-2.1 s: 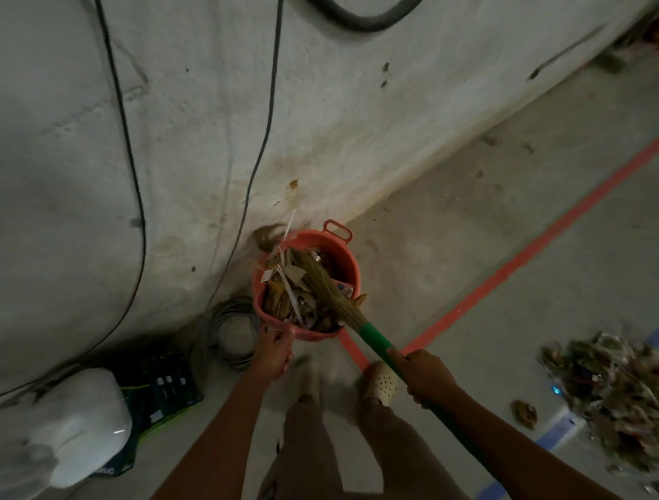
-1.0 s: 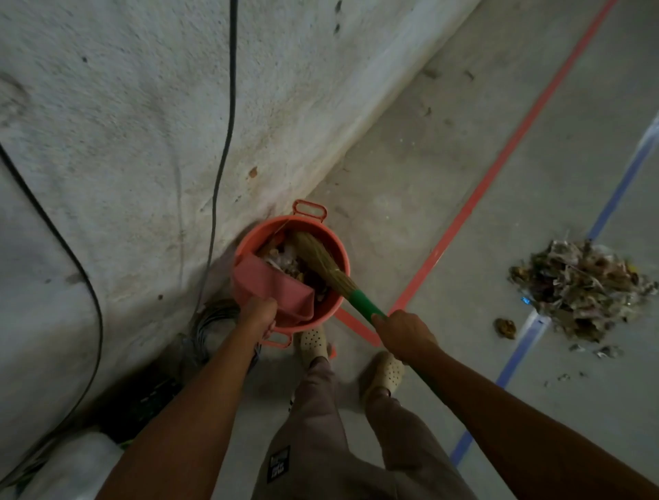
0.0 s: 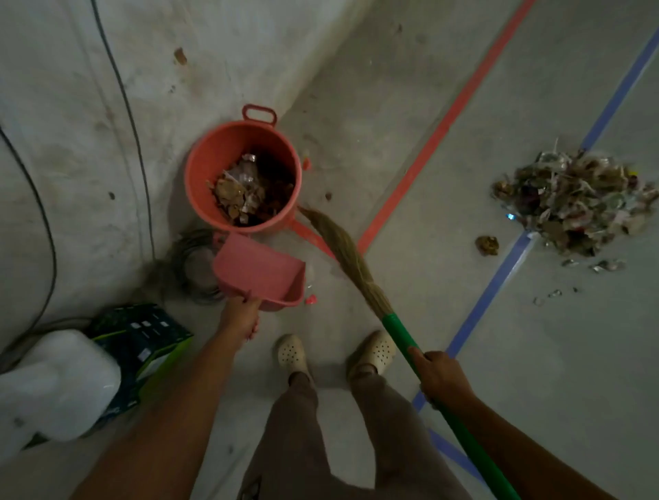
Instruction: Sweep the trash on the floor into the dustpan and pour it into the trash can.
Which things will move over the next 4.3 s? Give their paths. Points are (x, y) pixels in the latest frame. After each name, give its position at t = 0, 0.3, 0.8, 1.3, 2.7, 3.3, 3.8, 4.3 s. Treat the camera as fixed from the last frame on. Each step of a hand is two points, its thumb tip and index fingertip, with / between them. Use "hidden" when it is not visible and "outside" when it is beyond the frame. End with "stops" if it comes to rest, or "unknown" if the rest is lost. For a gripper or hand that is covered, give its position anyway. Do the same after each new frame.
grass broom with green handle: (392, 324) (361, 341) (387, 314) (388, 253) (416, 220) (500, 249) (430, 222) (498, 248)
pink plastic dustpan: (259, 272) (276, 301) (284, 296) (320, 247) (374, 206) (409, 200) (393, 200) (410, 194)
left hand: (257, 293)/(257, 311) (270, 315)/(270, 332) (279, 310)/(277, 324) (314, 265)/(313, 279) (361, 224)/(360, 230) (395, 215)/(392, 221) (384, 213)/(379, 221) (400, 204)/(391, 215)
right hand: (410, 348)/(416, 374) (373, 352)/(383, 370) (393, 327)/(394, 348) (393, 268)/(392, 288) (419, 234)/(416, 251) (496, 261)/(484, 275) (434, 234)/(432, 250) (494, 260)/(481, 273)

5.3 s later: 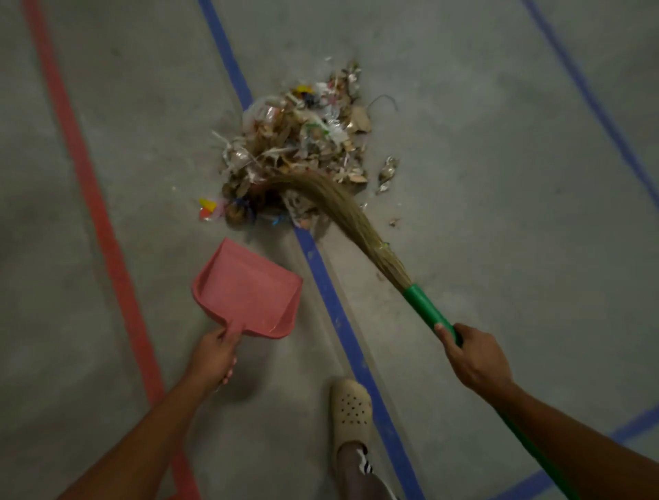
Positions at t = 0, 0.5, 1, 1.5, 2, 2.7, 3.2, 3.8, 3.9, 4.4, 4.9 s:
grass broom with green handle: (415, 296) (469, 333) (360, 272) (344, 217) (331, 226) (284, 206) (295, 205) (299, 86) (285, 60) hidden hidden
pink plastic dustpan: (247, 291) (291, 255) (245, 217) (166, 223) (251, 192) (232, 176) (232, 175) (175, 57) (143, 26) outside hidden
pile of paper and plastic scraps: (297, 153) (297, 153) (297, 153) (289, 155) (283, 142) (290, 140) (286, 131) (320, 130) stops
bunch of paper and plastic scraps: hidden hidden hidden hidden hidden hidden (240, 140) outside outside hidden hidden
left hand: (240, 321)/(239, 345) (280, 280)/(273, 301) (224, 248)/(218, 273) (135, 236)/(130, 254) (230, 201)/(221, 218) (221, 185)/(209, 203) (228, 188)/(223, 207) (159, 80)/(164, 125) (116, 45)/(135, 112) outside unknown
right hand: (440, 324)/(454, 351) (476, 361)/(477, 387) (357, 297)/(344, 330) (348, 229)/(345, 259) (335, 239)/(337, 265) (293, 215)/(304, 237) (306, 216)/(315, 246) (323, 116)/(327, 183) (315, 96)/(320, 180) unknown

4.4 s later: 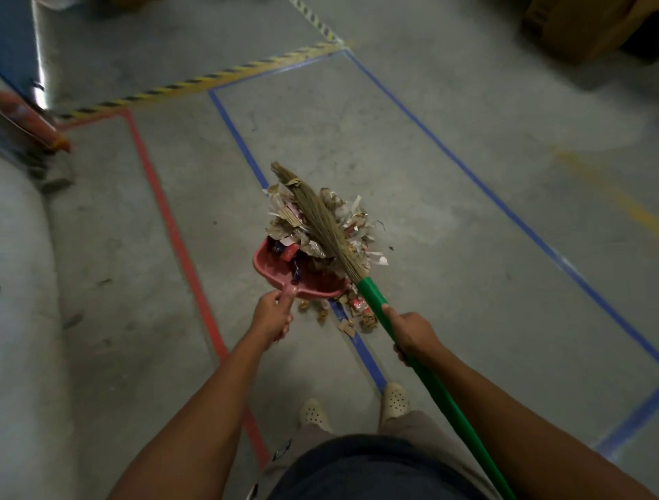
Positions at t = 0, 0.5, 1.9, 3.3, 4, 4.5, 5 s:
grass broom with green handle: (369, 289) (381, 295) outside outside outside outside outside
pink plastic dustpan: (301, 269) (306, 290) outside outside outside outside outside
bunch of paper and plastic scraps: (314, 229) (294, 236) outside outside outside stops
left hand: (293, 281)/(292, 305) (308, 309)/(311, 327) outside outside outside outside outside
right hand: (384, 304)/(388, 333) (401, 311)/(410, 341) outside outside outside outside outside

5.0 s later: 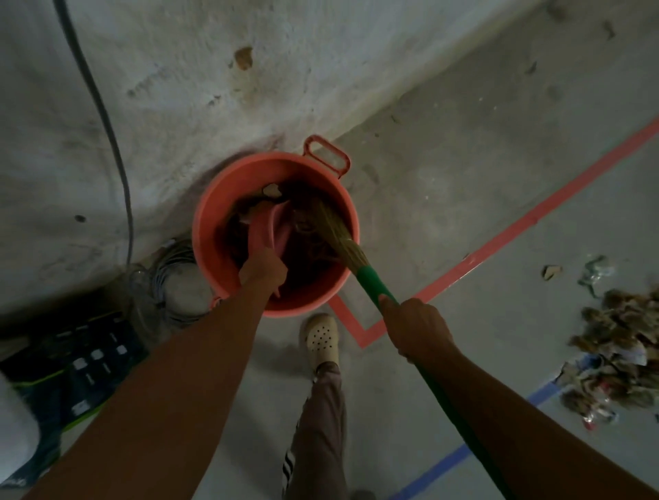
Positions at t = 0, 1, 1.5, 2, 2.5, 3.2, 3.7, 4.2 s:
grass broom with green handle: (369, 277) outside outside outside outside outside outside outside
pink plastic dustpan: (269, 233) outside outside outside outside outside (620, 495) outside
left hand: (279, 267)/(270, 267) outside outside outside outside outside outside (648, 480)/(641, 498)
right hand: (382, 295)/(398, 328) outside outside outside outside outside outside outside

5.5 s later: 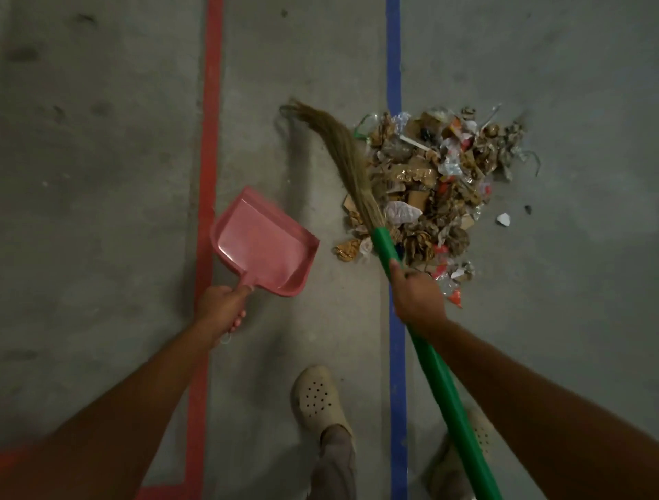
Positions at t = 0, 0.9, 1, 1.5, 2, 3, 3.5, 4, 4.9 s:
grass broom with green handle: (383, 239) (535, 348) (534, 338) (488, 338) (502, 290) (561, 321) outside hidden hidden
pink plastic dustpan: (264, 243) (340, 284) (347, 283) (400, 271) (387, 254) (495, 255) outside hidden hidden
pile of paper and plastic scraps: (427, 186) (425, 197) (423, 198) (421, 191) (417, 185) (420, 133) stops
bunch of crumpled brown paper scraps: hidden hidden hidden hidden hidden (491, 220) outside hidden hidden
left hand: (252, 277)/(244, 307) (320, 298)/(299, 316) (325, 294)/(303, 311) (382, 284)/(366, 301) (371, 269)/(357, 289) (481, 275)/(464, 304) outside unknown
right hand: (392, 261)/(393, 296) (552, 384)/(544, 413) (545, 370)/(536, 397) (499, 357)/(496, 386) (510, 305)/(501, 330) (579, 350)/(568, 382) outside unknown

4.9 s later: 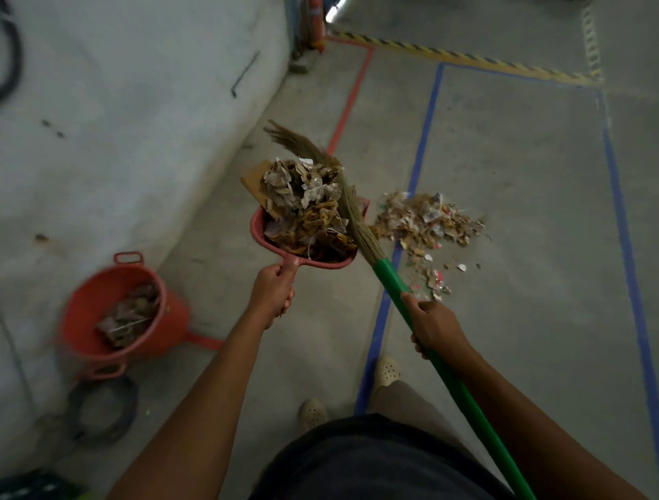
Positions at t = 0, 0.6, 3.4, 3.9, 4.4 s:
grass broom with green handle: (386, 271) (268, 234) (103, 243) (91, 250) (108, 252)
pink plastic dustpan: (309, 230) (180, 242) (34, 296) (9, 317) (36, 281)
bunch of crumpled brown paper scraps: (304, 206) (168, 227) (119, 299) (119, 299) hidden
left hand: (296, 253)/(289, 282) (183, 275)/(195, 294) (33, 301)/(28, 297) (15, 326)/(17, 331) (41, 305)/(51, 324)
right hand: (403, 294)/(406, 322) (293, 244)/(310, 264) (114, 239)/(137, 240) (102, 249)/(132, 253) (121, 259)/(144, 276)

